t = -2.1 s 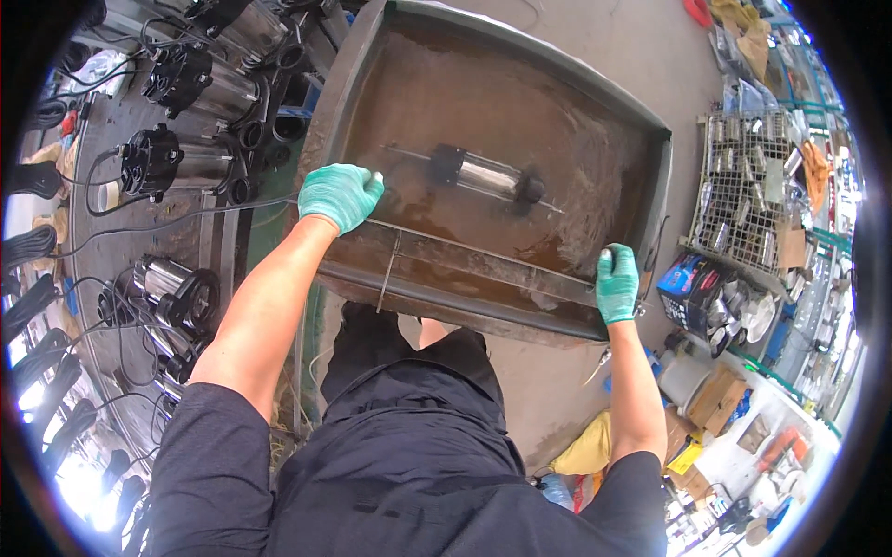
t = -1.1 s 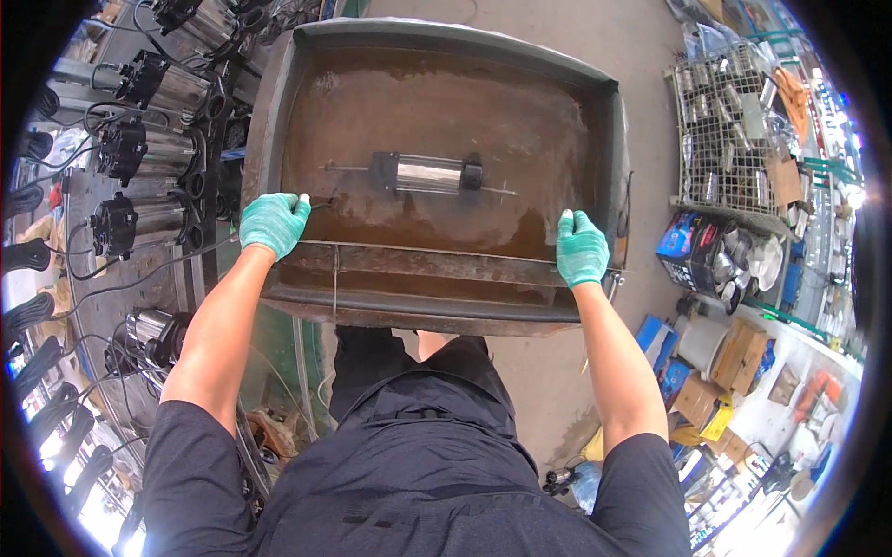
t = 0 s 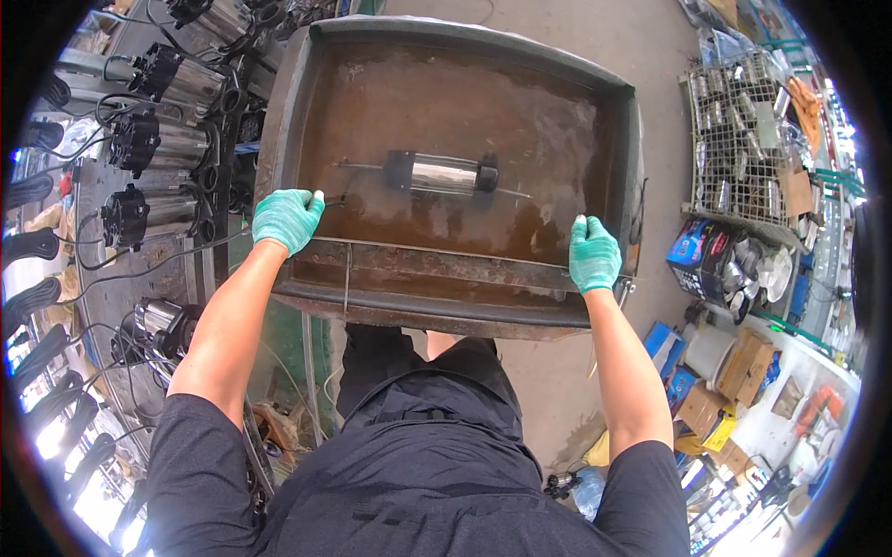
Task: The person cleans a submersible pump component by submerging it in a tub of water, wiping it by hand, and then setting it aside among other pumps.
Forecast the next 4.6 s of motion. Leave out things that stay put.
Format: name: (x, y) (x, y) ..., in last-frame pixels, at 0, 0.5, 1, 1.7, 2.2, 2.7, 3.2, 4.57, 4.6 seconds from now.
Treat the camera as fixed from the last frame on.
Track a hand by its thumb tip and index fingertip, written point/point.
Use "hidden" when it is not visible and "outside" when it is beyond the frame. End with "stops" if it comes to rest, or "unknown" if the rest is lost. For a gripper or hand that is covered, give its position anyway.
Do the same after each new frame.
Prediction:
steel submersible pump with black ends: (442, 173) (442, 173) (442, 173) (442, 173) (442, 173) (463, 178) (450, 192) (429, 170) (428, 171)
metal T-handle rod with brass valve tip: (514, 194) (514, 194) (514, 194) (514, 194) (514, 194) (513, 194) (496, 218) (467, 201) (467, 201)
left hand: (320, 193)/(307, 209) (320, 193)/(306, 209) (320, 192)/(305, 209) (314, 192)/(303, 203) (397, 172)/(394, 163) (476, 167)/(465, 168) (443, 188)/(431, 182) (404, 177)/(390, 168) (403, 176)/(388, 167)
right hand: (583, 217)/(585, 228) (583, 216)/(585, 229) (582, 217)/(584, 227) (579, 216)/(581, 227) (576, 214)/(576, 226) (571, 210)/(568, 219) stops

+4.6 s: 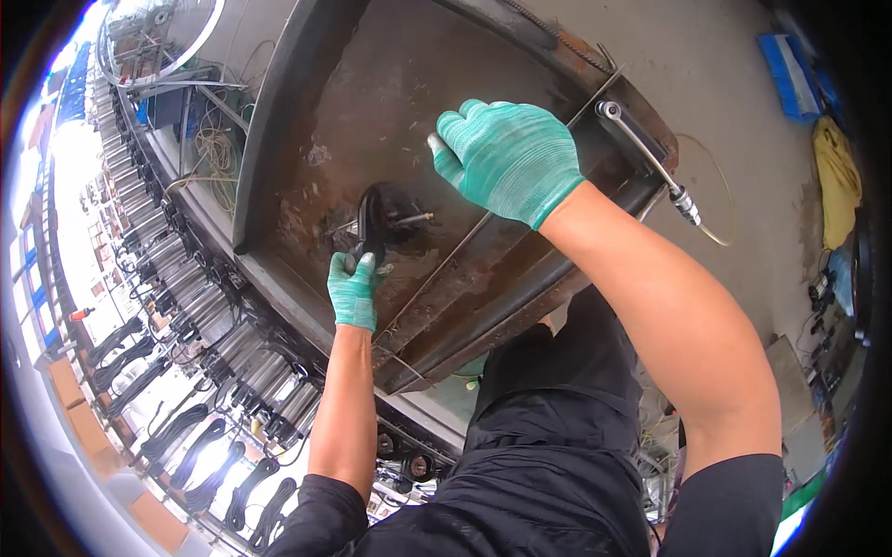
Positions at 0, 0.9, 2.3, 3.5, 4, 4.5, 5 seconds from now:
steel submersible pump with black ends: (381, 223) (380, 221) (348, 273) (422, 358) (455, 302) (454, 301) (457, 292)
metal T-handle plug rod: (350, 272) (350, 272) (350, 272) (350, 272) (410, 335) stops
metal T-handle rod with brass valve tip: (413, 219) (411, 217) (372, 277) (526, 268) (537, 239) (534, 242) (540, 233)
left hand: (369, 252)/(353, 263) (366, 251)/(352, 261) (319, 301)/(312, 317) (471, 359)/(454, 351) (383, 362)/(387, 349) (409, 373)/(386, 353) (379, 353)/(389, 342)
right hand: (447, 139)/(464, 135) (446, 140)/(464, 137) (451, 128)/(474, 120) (528, 270)/(513, 258) (530, 244)/(527, 240) (527, 239)/(517, 226) (546, 248)/(547, 226)

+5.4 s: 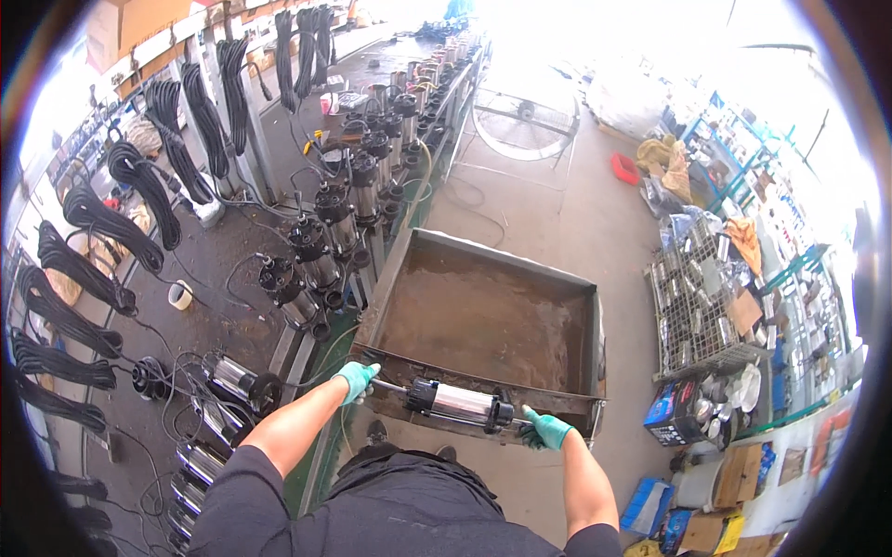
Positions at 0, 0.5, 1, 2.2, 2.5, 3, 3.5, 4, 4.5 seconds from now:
steel submersible pump with black ends: (460, 404) (465, 407) (467, 405) (472, 410) (456, 407) (450, 402) (494, 408) (547, 408) (539, 406)
metal T-handle plug rod: (387, 386) (393, 388) (392, 386) (370, 353) stops
metal T-handle rod with brass valve tip: (523, 422) (527, 423) (535, 421) (536, 429) (519, 424) (509, 408) (557, 416) (585, 425) hidden
left hand: (379, 367)/(377, 381) (385, 371)/(383, 383) (386, 370)/(385, 374) (358, 352)/(345, 353) (371, 392)/(361, 391) (372, 381)/(365, 395) (404, 372)/(392, 383) (498, 396)/(482, 396) (480, 419)/(479, 392)
right hand: (522, 410)/(518, 433) (529, 422)/(527, 417) (536, 419)/(527, 406) (528, 440)/(534, 437) (512, 428)/(520, 436) (523, 408)/(514, 410) (559, 436)/(563, 428) (581, 436)/(588, 428) (564, 436)/(566, 430)

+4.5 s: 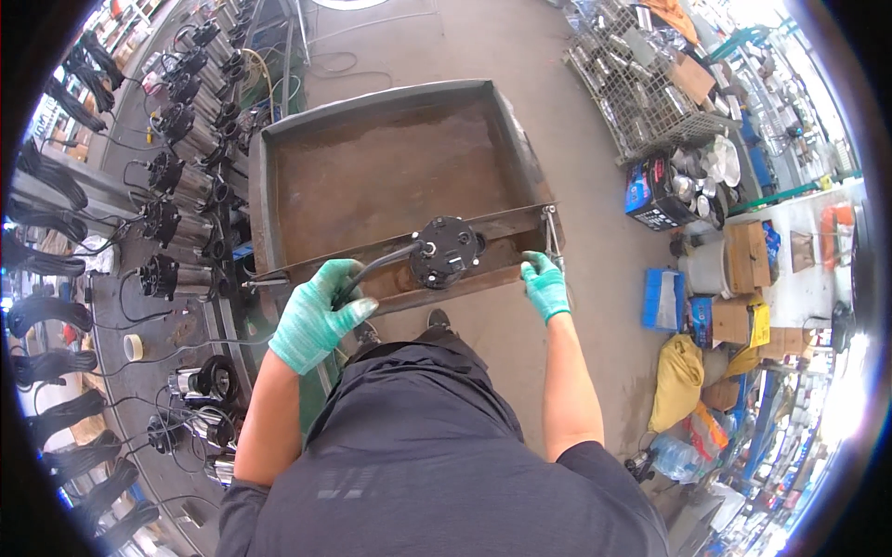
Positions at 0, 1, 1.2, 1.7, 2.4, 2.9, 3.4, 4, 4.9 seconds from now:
steel submersible pump with black ends: (445, 253) (363, 281) (407, 269) (441, 260) (357, 283) (187, 336) stops
steel submersible pump with black ends: (178, 277) (178, 277) (178, 277) (178, 277) (178, 277) (178, 277) (178, 277) (176, 301) (395, 276)
left hand: (374, 304)/(362, 272) (261, 298)/(269, 311) (269, 297)/(278, 307) (338, 279)/(335, 284) (198, 321)/(189, 321) (109, 366)/(112, 374) (167, 298)/(163, 293) (141, 276)/(167, 289) (323, 288)/(333, 302)
right hand: (523, 262)/(523, 254) (410, 268)/(425, 248) (470, 252)/(476, 241) (479, 252)/(481, 246) (437, 255)/(416, 237) (212, 321)/(217, 314) (231, 322)/(238, 309) (331, 301)/(331, 296) (425, 259)/(432, 239)

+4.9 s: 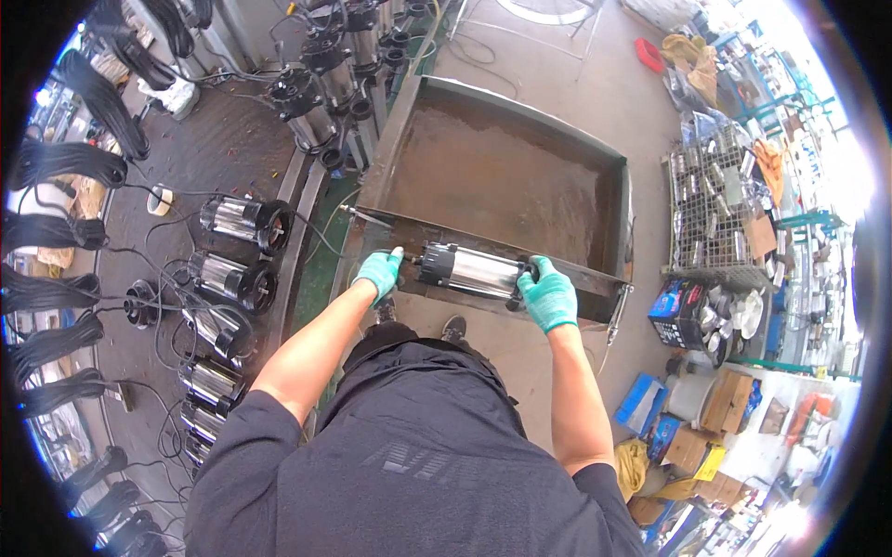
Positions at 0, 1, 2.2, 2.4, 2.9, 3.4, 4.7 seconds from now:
steel submersible pump with black ends: (478, 273) (455, 265) (455, 264) (454, 263) (453, 266) (452, 263) (463, 269)
metal T-handle rod with brass valve tip: hidden (580, 290) (517, 287) (520, 287) stops
left hand: (401, 249)/(399, 265) (423, 280)/(398, 254) (423, 276)/(397, 249) (421, 277)/(394, 248) (421, 279)/(393, 250) (421, 277)/(395, 250) (434, 282)/(399, 250)
right hand: (525, 274)/(535, 260) (587, 308)/(586, 301) (531, 281)/(532, 279) (534, 282)/(526, 282) (541, 276)/(526, 292) (538, 280)/(529, 278) (535, 287)/(530, 285)

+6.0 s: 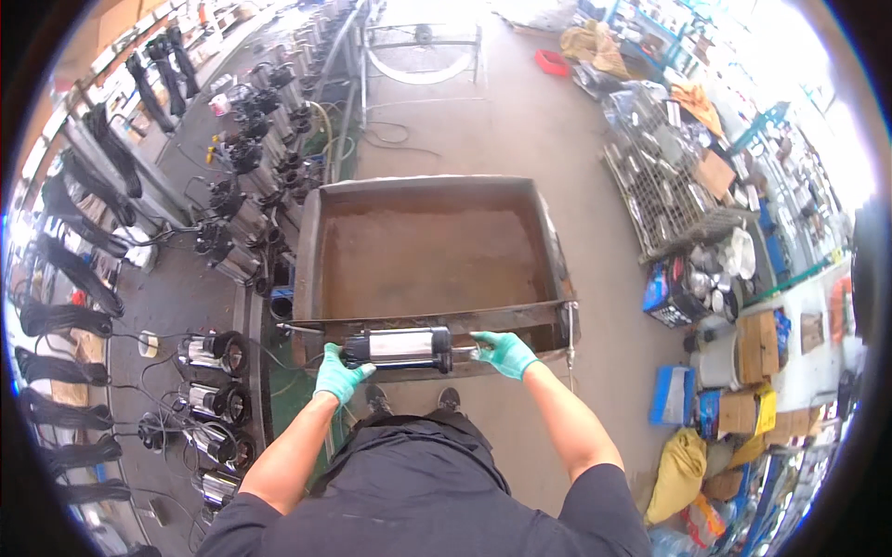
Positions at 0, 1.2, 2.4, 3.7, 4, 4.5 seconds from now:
metal T-handle plug rod: (300, 329) (300, 329) (300, 329) (311, 335) (324, 350) (334, 352)
metal air chuck with hose: (571, 333) (500, 376) (565, 347) (536, 331) stops
left hand: (371, 366)/(343, 347) (363, 361)/(337, 347) (361, 361)/(335, 346) (303, 334)/(301, 331) (314, 348)/(320, 347) (324, 342)/(328, 356)
right hand: (472, 355)/(473, 334) (493, 341)/(487, 341) (560, 317)/(569, 311) (444, 313)/(448, 308) stops

